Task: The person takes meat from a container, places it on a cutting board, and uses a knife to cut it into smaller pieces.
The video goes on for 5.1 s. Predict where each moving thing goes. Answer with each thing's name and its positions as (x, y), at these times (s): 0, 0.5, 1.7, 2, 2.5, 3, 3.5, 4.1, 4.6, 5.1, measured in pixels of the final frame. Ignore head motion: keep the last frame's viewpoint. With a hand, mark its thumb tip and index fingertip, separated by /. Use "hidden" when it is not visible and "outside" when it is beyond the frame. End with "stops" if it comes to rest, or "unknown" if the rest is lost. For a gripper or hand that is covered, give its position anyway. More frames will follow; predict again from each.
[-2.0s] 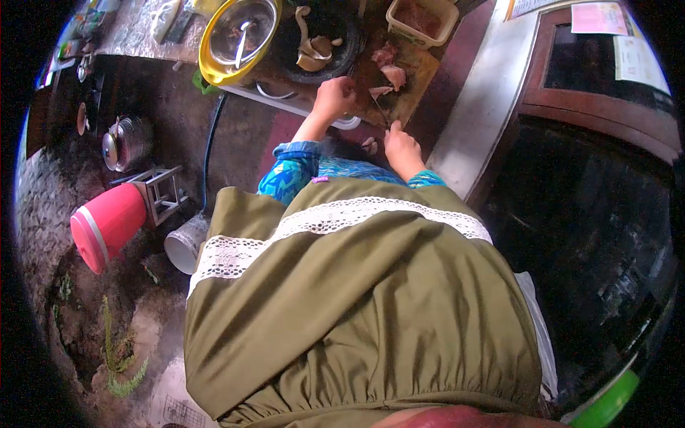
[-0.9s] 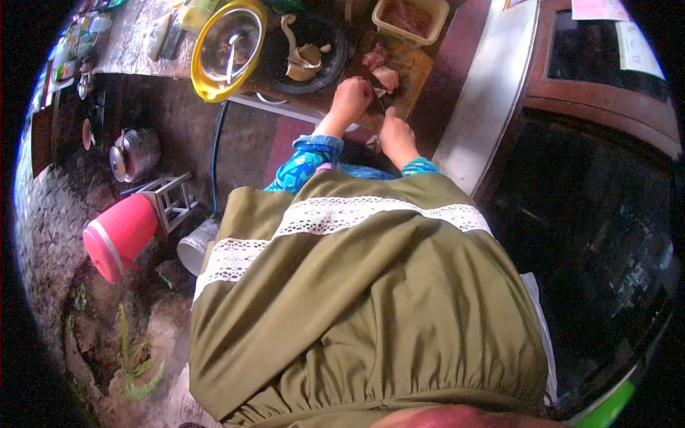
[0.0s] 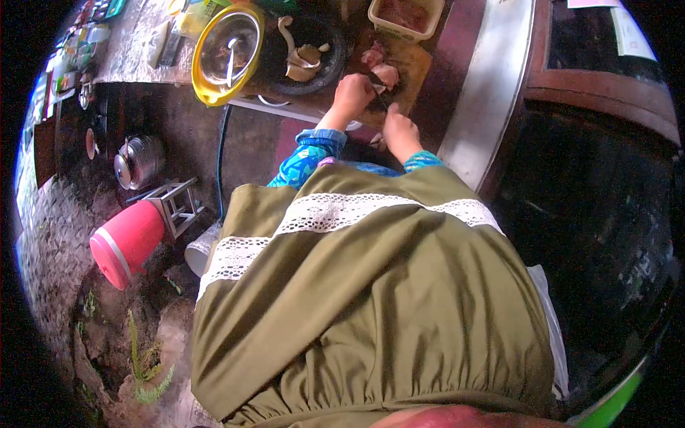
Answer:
black-handled kitchen knife: (382, 101) (382, 101) (390, 109) (398, 108) (391, 107) (395, 108) (392, 101) (398, 106) (402, 111) (414, 111)
small piece of raw meat: (378, 90) (377, 89) (376, 92) (382, 91) (377, 92) (379, 89) (365, 97) (281, 73) (391, 14) hidden
left hand: (371, 89)/(369, 88) (372, 87)/(369, 86) (369, 88)/(369, 80) (378, 90)/(374, 85) (359, 96)/(358, 89) (372, 92)/(370, 89) (362, 98)/(358, 93) (283, 69)/(281, 65) (389, 15)/(382, 8) (385, 55)/(381, 51)
right hand: (391, 117)/(396, 107) (392, 117)/(395, 111) (399, 128)/(409, 128) (403, 124)/(413, 126) (393, 119)/(403, 119) (400, 121)/(410, 121) (398, 117)/(408, 117) (403, 121)/(413, 122) (405, 127)/(415, 129) (415, 126)/(425, 127)

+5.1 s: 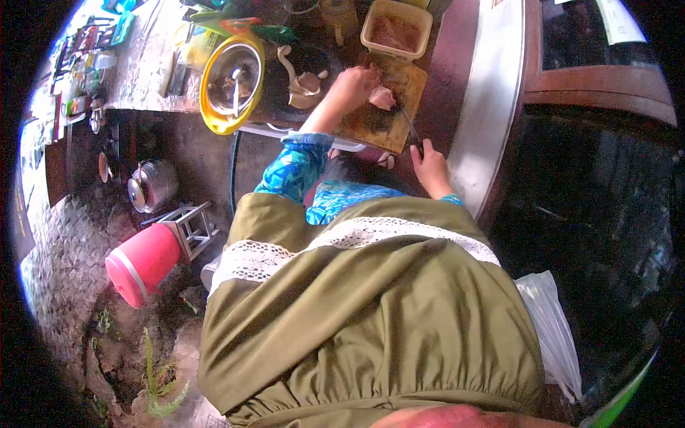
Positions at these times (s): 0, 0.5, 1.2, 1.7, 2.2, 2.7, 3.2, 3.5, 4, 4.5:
black-handled kitchen knife: (412, 129) (417, 127) (414, 125) (413, 122) (409, 122) (409, 126) (407, 128) (408, 126) (406, 124) (398, 128)
large pink chunk of raw meat: (382, 98) (382, 98) (382, 98) (382, 98) (383, 100) (371, 106) (389, 113) (392, 114) (391, 116) (384, 116)
left hand: (379, 78)/(375, 74) (376, 82)/(375, 75) (370, 84)/(370, 76) (375, 85)/(375, 75) (388, 105)/(383, 92) (373, 110)/(367, 100) (381, 117)/(385, 109) (389, 113)/(388, 107) (388, 113)/(390, 100) (389, 115)/(387, 108)
right hand: (414, 144)/(424, 144) (418, 143)/(427, 143) (413, 139)/(423, 137) (413, 136)/(423, 135) (409, 134)/(419, 135) (409, 140)/(418, 138) (410, 144)/(415, 138) (413, 141)/(412, 142) (410, 140)/(406, 141) (398, 147)/(399, 142)

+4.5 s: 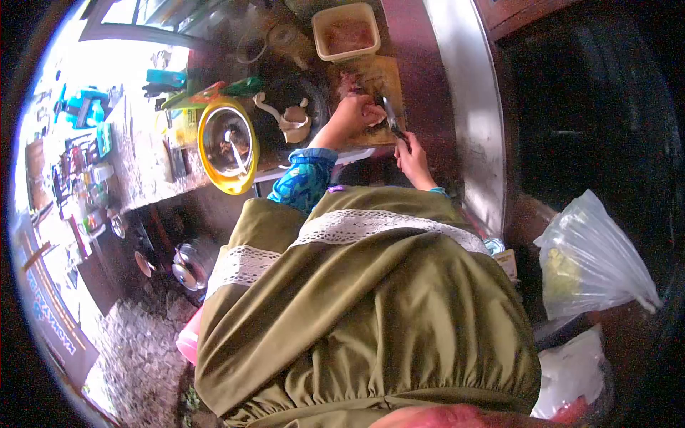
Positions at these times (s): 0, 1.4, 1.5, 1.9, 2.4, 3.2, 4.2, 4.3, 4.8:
black-handled kitchen knife: (392, 120) (385, 127) (386, 127) (384, 125) (385, 122) (384, 126) (380, 124) (378, 131) (378, 123)
left hand: (377, 112)/(372, 107) (373, 107)/(378, 94) (377, 103)/(381, 84) stops
right hand: (399, 137)/(399, 131) (383, 140)/(386, 134) (382, 140)/(386, 134) (382, 139)/(388, 135) (383, 136)/(389, 131) (381, 139)/(387, 134) (376, 136)/(383, 131) (376, 140)/(383, 135) (374, 134)/(382, 129)

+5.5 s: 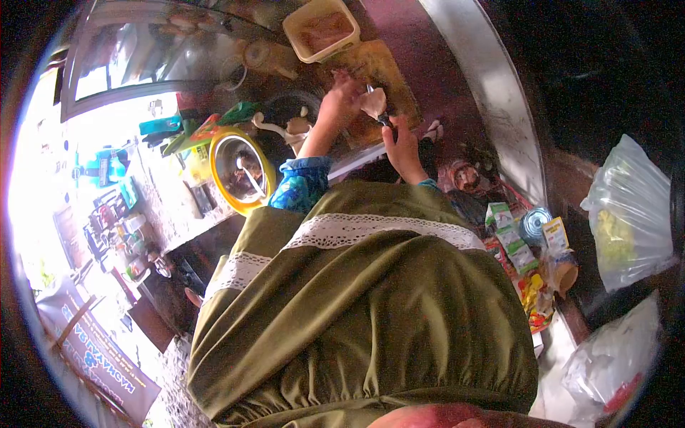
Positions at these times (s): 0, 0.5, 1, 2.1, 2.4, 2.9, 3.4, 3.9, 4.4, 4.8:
left hand: (364, 93)/(362, 81) (370, 98)/(363, 94) (368, 101)/(362, 96) (377, 100)/(365, 92) (374, 102)/(361, 94) (365, 101)/(355, 95) (365, 102)/(359, 105) (365, 108)/(360, 108) (373, 104)/(366, 102) (371, 100)/(363, 101)
right hand: (386, 125)/(393, 116) (386, 134)/(392, 126) (381, 127)/(387, 117) (378, 128)/(384, 118) (379, 128)/(384, 120) (380, 130)/(386, 122) (384, 135)/(388, 128) (381, 134)/(384, 125) (398, 134)/(402, 125) (390, 131)/(394, 122)

